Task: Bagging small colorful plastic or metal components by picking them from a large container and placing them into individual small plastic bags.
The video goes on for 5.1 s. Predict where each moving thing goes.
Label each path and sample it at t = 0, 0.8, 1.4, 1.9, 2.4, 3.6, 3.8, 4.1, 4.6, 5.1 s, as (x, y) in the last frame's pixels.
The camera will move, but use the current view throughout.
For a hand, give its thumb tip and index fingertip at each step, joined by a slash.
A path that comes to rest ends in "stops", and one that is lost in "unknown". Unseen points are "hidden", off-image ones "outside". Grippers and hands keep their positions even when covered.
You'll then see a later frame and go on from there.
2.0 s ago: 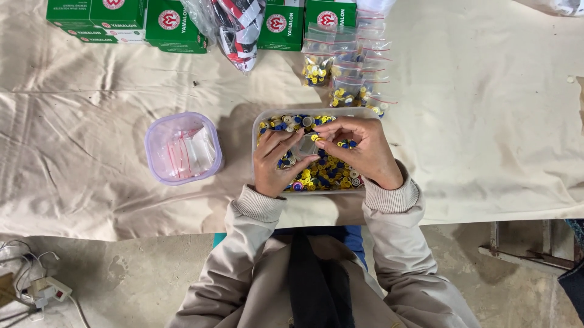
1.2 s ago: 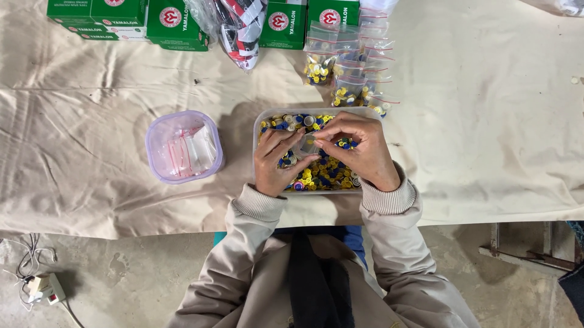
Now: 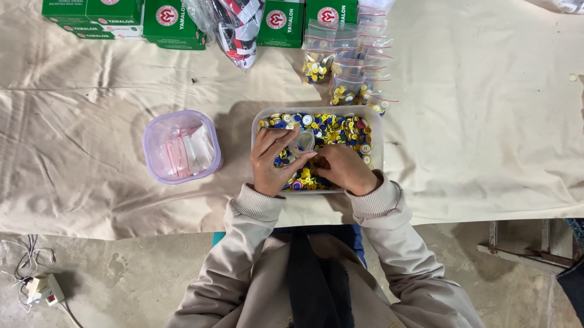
pinch of yellow buttons: hidden (334, 131) (312, 135) (313, 138) hidden hidden hidden hidden hidden hidden
pinch of blue and white buttons: hidden hidden hidden hidden hidden (336, 136) (325, 140) (321, 137) (314, 136) (316, 137)
right hand: (316, 166)/(317, 165) (335, 133)/(336, 126) (314, 133)/(313, 128) (313, 136)/(315, 131) (317, 139)/(313, 136) (336, 146)/(334, 126) (326, 151)/(323, 131) (321, 148)/(318, 128) (312, 143)/(310, 127) (314, 136)/(313, 128)

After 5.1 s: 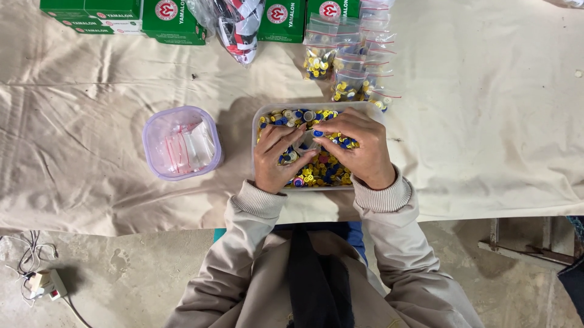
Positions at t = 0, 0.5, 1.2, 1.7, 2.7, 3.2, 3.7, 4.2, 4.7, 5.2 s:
pinch of pink and yellow buttons: hidden hidden hidden (317, 155) (330, 140) (322, 140) (324, 138) (302, 148) stops
right hand: (315, 133)/(314, 125) (317, 133)/(312, 137) (312, 156)/(315, 156) (312, 160)/(315, 154) (326, 145)/(325, 138) (318, 142)/(316, 135) (316, 138)/(316, 132) (325, 129)/(324, 120) (310, 178)/(310, 171) (308, 175)/(308, 172)

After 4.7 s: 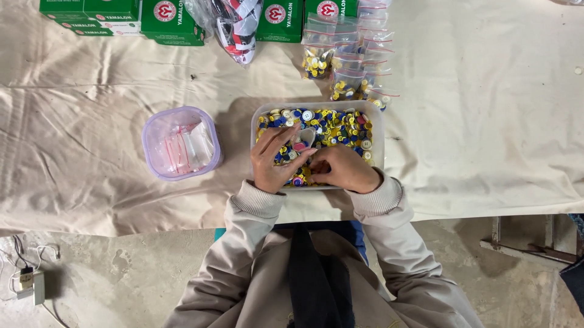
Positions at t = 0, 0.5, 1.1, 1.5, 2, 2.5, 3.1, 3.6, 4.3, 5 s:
pinch of yellow buttons: hidden hidden (321, 136) (316, 137) (305, 143) (301, 142) (301, 143) (302, 143) hidden hidden
right hand: (309, 177)/(309, 170) (307, 174)/(307, 171) (323, 139)/(322, 131) (319, 138)/(317, 130) (316, 130)/(316, 121) (328, 121)/(324, 116) (321, 153)/(323, 149) (321, 152)/(321, 148) (315, 141)/(309, 133) (318, 142)/(313, 130)

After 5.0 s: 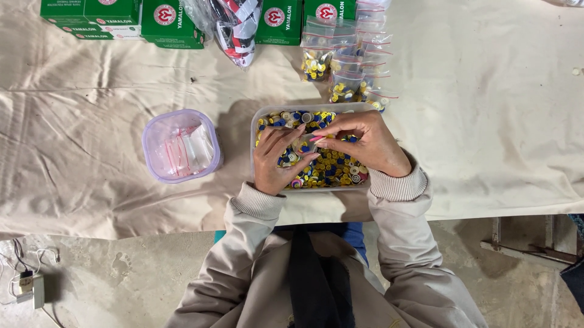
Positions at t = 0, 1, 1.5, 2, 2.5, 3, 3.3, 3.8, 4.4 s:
pinch of pink and white buttons: (318, 139) (313, 137) (305, 145) hidden hidden hidden hidden hidden hidden
right hand: (318, 144)/(313, 132) (321, 141)/(312, 129) (306, 130)/(307, 130) (301, 136)/(305, 129) (322, 145)/(321, 143) (315, 155)/(322, 161) (319, 146)/(317, 143) (316, 136)/(316, 129) (322, 172)/(322, 166)

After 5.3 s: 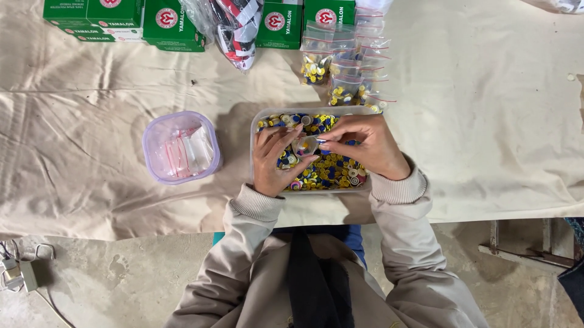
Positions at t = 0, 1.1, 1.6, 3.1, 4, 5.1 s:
right hand: (324, 146)/(320, 136) (331, 172)/(332, 161) (326, 168)/(323, 166) (311, 140)/(311, 137) (322, 166)/(322, 161) (319, 141)/(318, 129)

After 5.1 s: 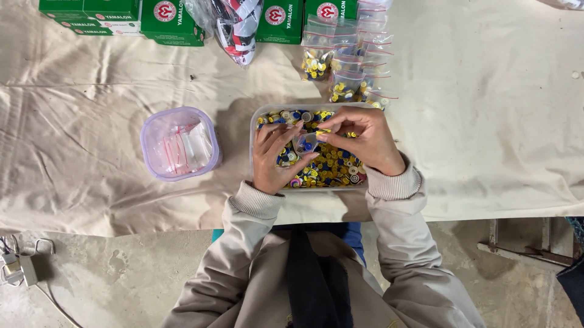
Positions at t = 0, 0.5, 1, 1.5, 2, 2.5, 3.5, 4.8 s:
pinch of yellow buttons: (321, 133) (314, 138) (317, 140) (320, 139) (306, 146) hidden hidden hidden
pinch of white and blue buttons: hidden hidden hidden hidden hidden hidden (330, 149) (313, 138)
right hand: (320, 138)/(319, 125) (313, 142)/(311, 131) (316, 144)/(313, 133) (316, 146)/(310, 130) (331, 148)/(329, 139) (307, 157)/(315, 158) (332, 146)/(330, 140) (318, 137)/(312, 133)

